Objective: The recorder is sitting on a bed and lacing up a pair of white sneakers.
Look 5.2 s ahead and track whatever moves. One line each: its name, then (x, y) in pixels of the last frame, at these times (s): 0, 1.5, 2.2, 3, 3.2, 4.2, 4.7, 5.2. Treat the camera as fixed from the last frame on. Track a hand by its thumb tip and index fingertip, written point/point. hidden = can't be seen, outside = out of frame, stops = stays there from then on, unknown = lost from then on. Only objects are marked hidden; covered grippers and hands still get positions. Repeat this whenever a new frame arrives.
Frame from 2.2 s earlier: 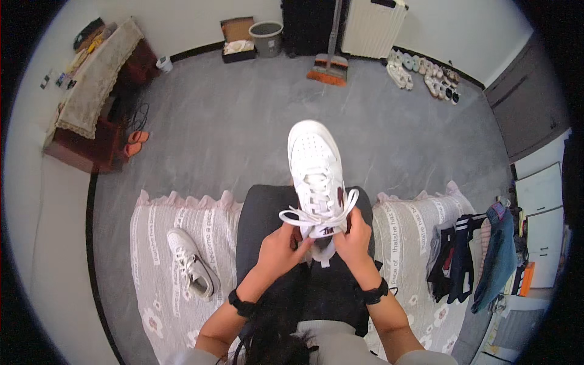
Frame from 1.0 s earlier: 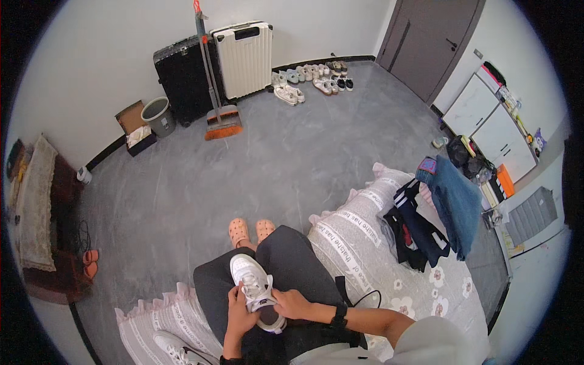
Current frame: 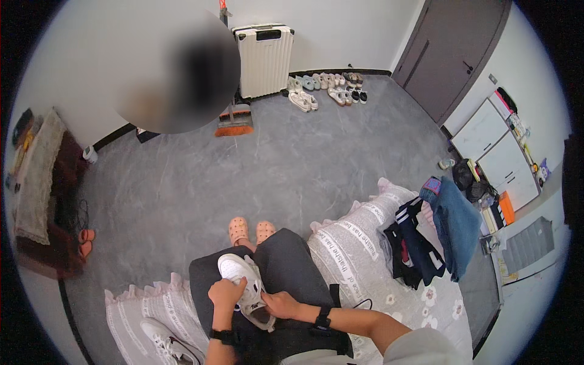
white sneaker with maroon logo: (246, 290) (252, 288) (244, 276) (211, 305) (187, 323) (181, 331) stops
white sneaker with maroon logo: (172, 345) (172, 345) (172, 345) (172, 345) (172, 345) (168, 346) (184, 311) (258, 288)
left hand: (245, 279)/(228, 288) (248, 272)/(239, 280) (255, 307)/(228, 292) (219, 335)/(219, 328) (198, 343)/(198, 338) (179, 363)/(173, 361) (190, 344)/(184, 336) (258, 321)/(245, 296)
right hand: (267, 306)/(261, 292) (268, 299)/(268, 287) (267, 297)/(271, 280) (264, 301)/(259, 292) (269, 304)/(264, 299) (270, 313)/(266, 310) (268, 315)/(264, 311) (277, 319)/(276, 294)

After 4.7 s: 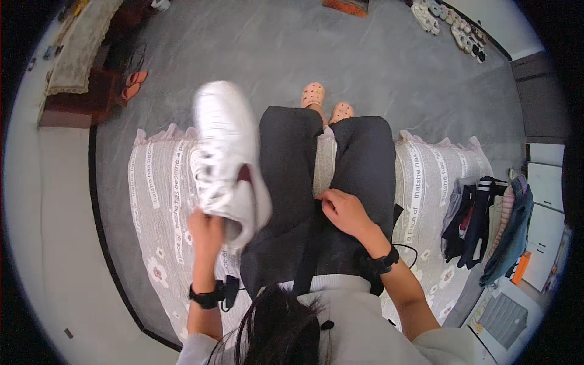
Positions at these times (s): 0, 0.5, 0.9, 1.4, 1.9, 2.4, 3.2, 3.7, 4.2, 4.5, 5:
white sneaker with maroon logo: (229, 164) (351, 165) (337, 162) (313, 120) (337, 51) outside (511, 24) (518, 32) (508, 15) (499, 10) (498, 7)
left hand: (217, 209)/(213, 197) (317, 207)/(323, 170) (330, 215)/(326, 177) (323, 163)/(325, 151) (351, 80)/(345, 81) outside unknown
right hand: (324, 204)/(322, 197) (338, 215)/(351, 184) (355, 204)/(366, 178) (324, 169)/(330, 146) (348, 107)/(346, 96) (457, 1)/outside (523, 43)/(520, 41) (525, 46)/(524, 45) (514, 29)/(513, 28) (506, 24)/(503, 22) (505, 22)/(503, 18)

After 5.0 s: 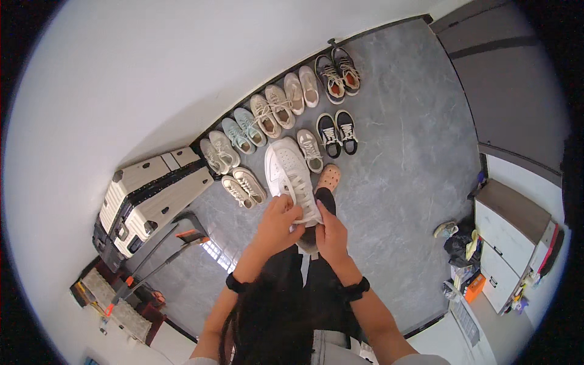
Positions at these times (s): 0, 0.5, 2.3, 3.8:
white sneaker with maroon logo: (294, 187) (302, 185) (237, 359) outside
left hand: (301, 224)/(298, 217) (312, 243)/(308, 236) outside outside
right hand: (321, 223)/(319, 201) (319, 228)/(329, 198) (249, 359)/(237, 357) outside/(210, 361)

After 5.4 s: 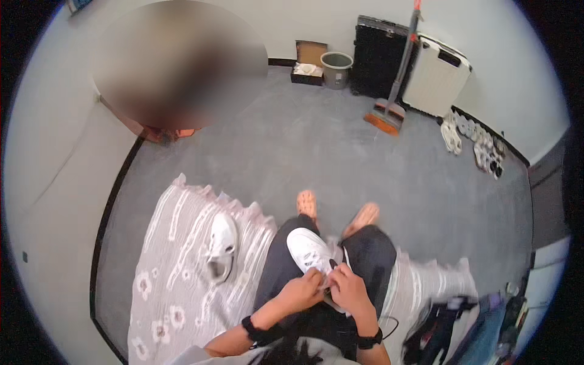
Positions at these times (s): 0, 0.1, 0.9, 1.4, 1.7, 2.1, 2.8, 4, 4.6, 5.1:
white sneaker with maroon logo: (313, 260) (315, 268) (339, 261) (327, 268) (328, 269) stops
left hand: (324, 290)/(321, 279) (322, 297)/(318, 287) (321, 282)/(316, 280) (298, 297)/(296, 295) (298, 301)/(298, 300) (288, 312)/(285, 311) (279, 276)/(279, 271) (237, 308)/(232, 292) (279, 315)/(278, 301) (250, 272)/(260, 257)
right hand: (334, 284)/(331, 280) (331, 294)/(331, 289) (351, 293)/(355, 286) (385, 317)/(380, 314) (360, 348)/(356, 346) (359, 353)/(355, 352) (354, 349)/(357, 345) (419, 335)/(419, 329) (405, 331)/(403, 323) (398, 331)/(398, 322)

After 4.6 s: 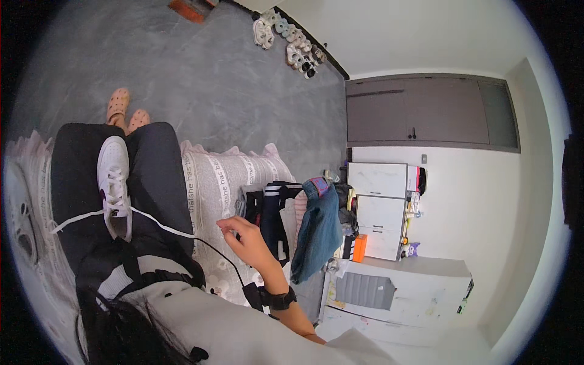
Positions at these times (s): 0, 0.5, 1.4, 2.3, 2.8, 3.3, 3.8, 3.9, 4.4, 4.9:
left hand: (89, 270)/(75, 252) (30, 230)/(26, 201) outside/(92, 364) unknown
right hand: (227, 231)/(221, 223) (220, 234)/(213, 223) (205, 232)/(199, 225) (222, 238)/(214, 231) (239, 222)/(233, 212) (259, 229)/(253, 223) (164, 161)/(162, 157) (152, 168)/(150, 163) (133, 211)/(130, 185) (154, 200)/(149, 182)

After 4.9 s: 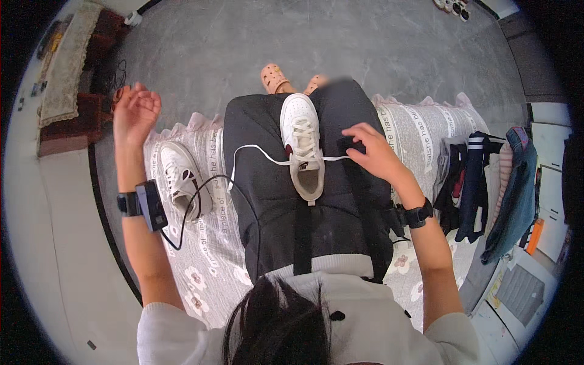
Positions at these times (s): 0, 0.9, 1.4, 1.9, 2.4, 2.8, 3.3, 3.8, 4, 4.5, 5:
left hand: (132, 89)/(141, 80) (257, 189)/(254, 176) (304, 167)/(305, 158) (291, 169)/(291, 160) (297, 165)/(296, 158) (283, 165)/(282, 154) (290, 166)/(286, 160) (251, 161)/(247, 150) (300, 167)/(299, 155) (231, 157)/(228, 149) (258, 149)/(255, 139)
right hand: (351, 152)/(345, 134) (357, 165)/(353, 156) (312, 165)/(312, 154) (324, 158)/(327, 153) (320, 161)/(319, 156) (336, 150)/(334, 142) (322, 163)/(324, 159) (376, 150)/(378, 141) (330, 159)/(328, 147) (372, 139)/(376, 138) (373, 137)/(374, 122)

